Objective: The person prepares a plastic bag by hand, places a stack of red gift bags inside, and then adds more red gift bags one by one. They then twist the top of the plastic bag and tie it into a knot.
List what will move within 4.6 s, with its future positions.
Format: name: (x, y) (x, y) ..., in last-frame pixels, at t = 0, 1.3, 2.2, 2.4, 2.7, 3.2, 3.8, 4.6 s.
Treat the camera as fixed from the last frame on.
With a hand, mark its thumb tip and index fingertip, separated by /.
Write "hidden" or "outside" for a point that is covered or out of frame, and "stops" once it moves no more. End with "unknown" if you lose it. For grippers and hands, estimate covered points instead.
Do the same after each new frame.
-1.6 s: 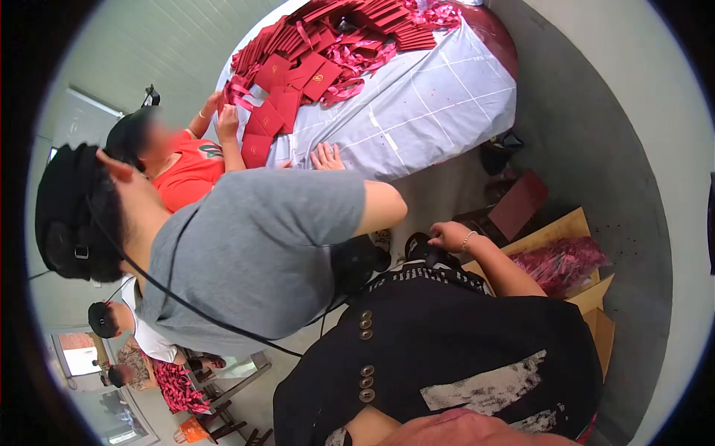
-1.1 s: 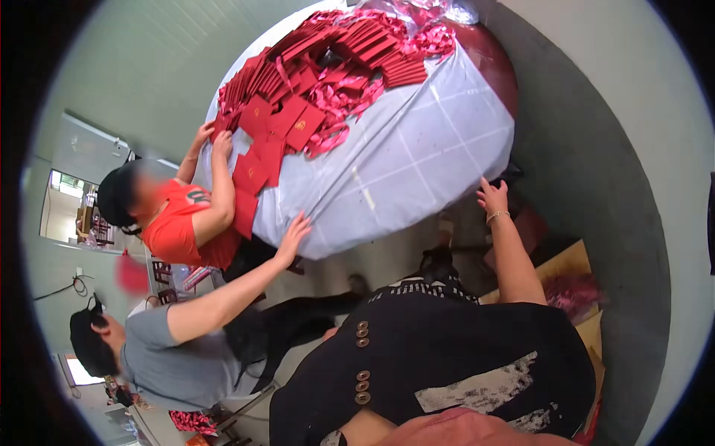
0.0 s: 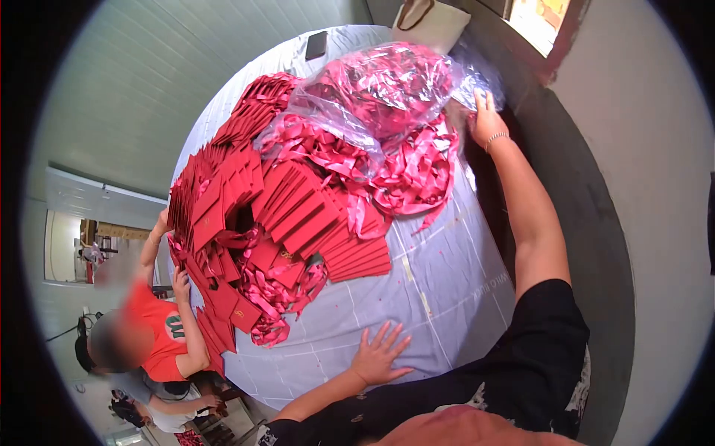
clear plastic bag: (478, 80) (364, 429) outside outside outside outside outside outside
left hand: (410, 369)/(409, 339) (341, 445)/(347, 435) outside outside outside outside outside outside
right hand: (475, 123)/(482, 95) outside/(367, 439) outside (224, 435)/(224, 435) (221, 440)/(221, 439) outside outside outside

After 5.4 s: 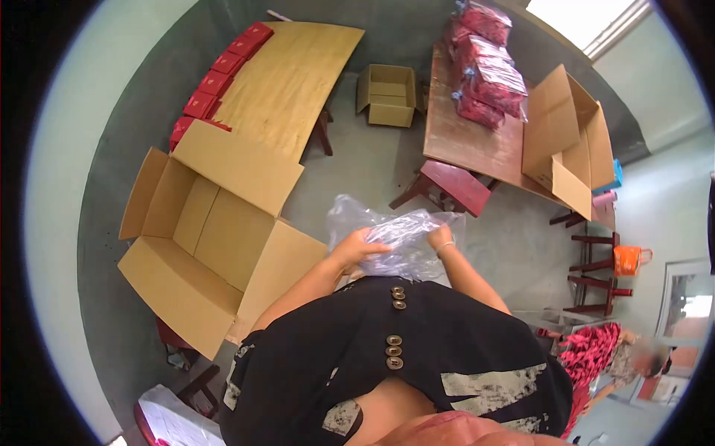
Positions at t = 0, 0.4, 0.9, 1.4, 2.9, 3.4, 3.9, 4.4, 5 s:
clear plastic bag: (397, 240) (398, 170) (381, 135) (344, 79) (308, 61) (282, 53) (296, 54) (296, 73) (272, 87)
left hand: (384, 240)/(385, 239) (360, 164)/(364, 162) (364, 142)/(355, 140) (310, 86)/(316, 86) (297, 75)/(287, 88) (287, 53)/(289, 56) (302, 57)/(299, 65) (297, 80)/(288, 88) (272, 93)/(264, 101)
right hand: (426, 232)/(427, 225) (424, 167)/(421, 163) (418, 129)/(418, 129) (380, 58)/(369, 53) (318, 53)/(313, 56) (296, 48)/(287, 53) (305, 43)/(302, 44) (299, 60)/(294, 65) (277, 79)/(280, 80)

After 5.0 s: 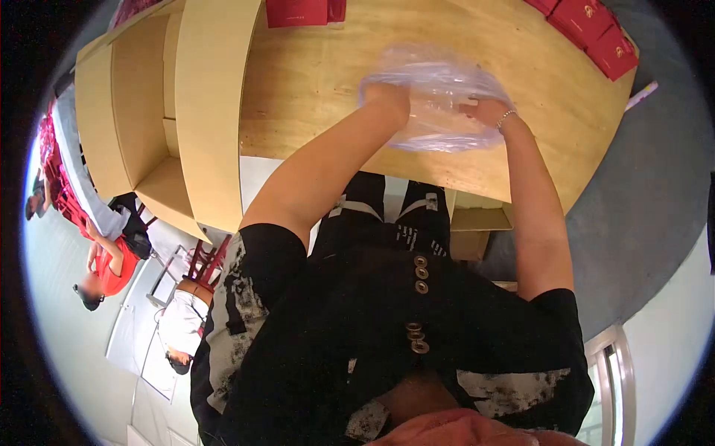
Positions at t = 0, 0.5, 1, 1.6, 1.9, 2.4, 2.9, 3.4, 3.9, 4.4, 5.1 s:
clear plastic bag: (436, 100) (428, 89) (439, 107) (446, 91) (436, 94) (431, 95) (428, 94) (426, 95) (427, 96) (432, 119) (425, 102)
left hand: (400, 121)/(393, 93) (400, 79)/(396, 79) (427, 125)/(430, 110) (422, 108)/(420, 92) (405, 98)/(404, 91) (395, 140)/(397, 133) (397, 91)/(390, 77) (414, 146)/(416, 124) (420, 113)/(425, 98) (423, 123)/(423, 118) (401, 113)/(400, 97)
right hand: (455, 111)/(470, 102) (457, 146)/(458, 144) (464, 108)/(460, 96) (457, 115)/(454, 103) (458, 121)/(456, 111) (437, 68)/(435, 63) (451, 139)/(454, 137) (434, 94)/(421, 82) (434, 110)/(434, 109) (449, 146)/(453, 138) (438, 101)/(436, 88)

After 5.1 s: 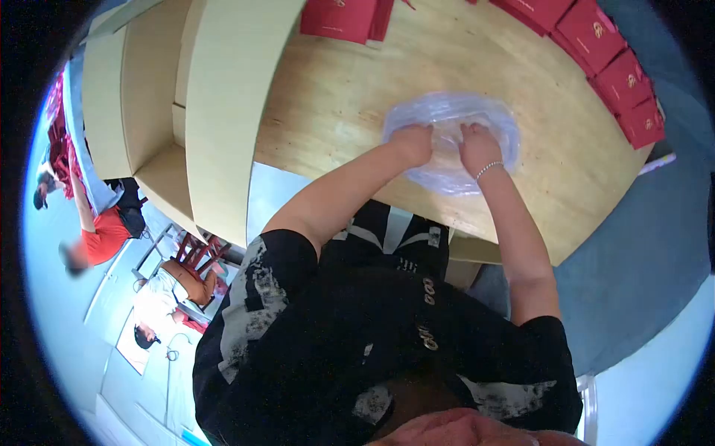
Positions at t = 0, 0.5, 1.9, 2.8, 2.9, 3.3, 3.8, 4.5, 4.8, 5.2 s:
clear plastic bag: (450, 139) (433, 138) (433, 138) (433, 138) (433, 138) (433, 138) (439, 98) (474, 120) (473, 120) (451, 111)
stack of red gift bags: (344, 18) (356, 2) (425, 57) (451, 202) (452, 189) (450, 130) (455, 124) (476, 128) (486, 121) (472, 124)
left hand: (427, 148)/(427, 130) (320, 22)/(298, 20) (401, 63)/(396, 36) (448, 199)/(464, 171) (455, 159)/(463, 152) (422, 75)/(440, 91) (447, 150)/(442, 100) (460, 159)/(471, 112) (459, 155)/(466, 114) (459, 143)/(465, 111)
right hand: (464, 143)/(464, 128) (385, 46)/(399, 28) (431, 76)/(425, 58) (467, 219)/(470, 197) (473, 206)/(477, 186) (465, 144)/(461, 134) (465, 133)/(463, 127) (495, 131)/(522, 117) (456, 125)/(469, 98) (389, 94)/(403, 63)

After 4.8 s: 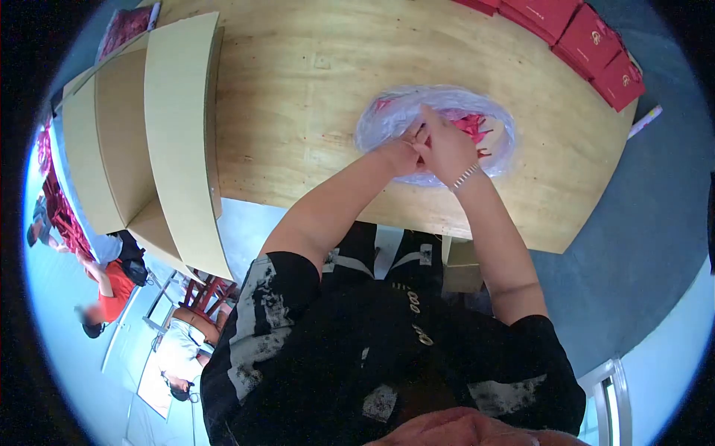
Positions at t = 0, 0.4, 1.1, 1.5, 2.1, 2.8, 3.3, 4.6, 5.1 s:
clear plastic bag: (436, 128) (412, 124) (413, 131) stops
stack of red gift bags: (452, 126) (437, 133) (409, 137) stops
stack of red gift bags: hidden hidden hidden outside outside outside outside (296, 50) (303, 58)
left hand: (430, 169)/(431, 123) (429, 156)/(429, 120) (422, 165)/(426, 116) (423, 166)/(430, 117) (324, 5)/(329, 9) outside (270, 5)/(257, 6) (297, 91)/(289, 59) (317, 85)/(291, 58)
right hand: (415, 139)/(423, 105) (340, 121)/(350, 84) (428, 165)/(424, 109) (429, 173)/(428, 111) (429, 180)/(427, 122) (436, 215)/(441, 173) (413, 188)/(406, 146) (276, 113)/(257, 74) (322, 15)/(322, 10)

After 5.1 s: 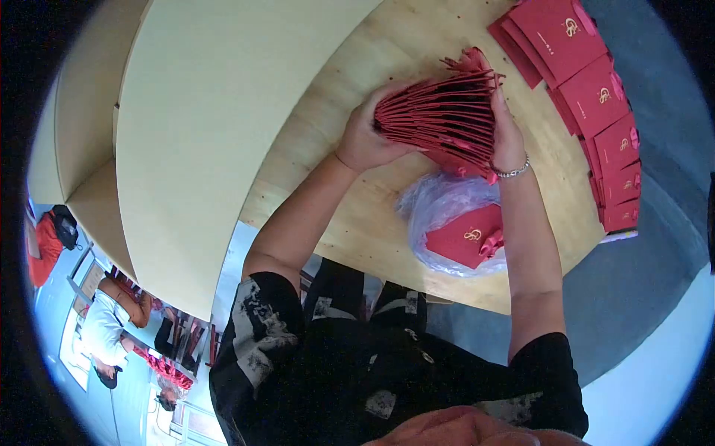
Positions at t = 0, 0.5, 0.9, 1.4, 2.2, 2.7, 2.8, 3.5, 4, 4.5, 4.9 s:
stack of red gift bags: (441, 117) (445, 115) (445, 115) (444, 116) (538, 283) (547, 304) (540, 311) (470, 239) (476, 235) (476, 225) (476, 222)
left hand: (423, 149)/(405, 89) (426, 148)/(413, 96) (424, 143)/(410, 96) (427, 130)/(415, 94) (512, 278)/(502, 247) (466, 296)/(477, 276) (452, 256)/(466, 242) (464, 244)/(449, 213) (477, 242)/(467, 230) (466, 229)/(452, 213) (479, 229)/(447, 225)
right hand: (499, 85)/(480, 59) (478, 156)/(472, 142) (467, 164)/(472, 139) (508, 184)/(549, 135) (529, 338)/(524, 296) (553, 323)/(566, 292) (547, 336)/(561, 294) (474, 228)/(468, 197) (497, 237)/(522, 226) (495, 227)/(520, 215) (489, 221)/(519, 214)

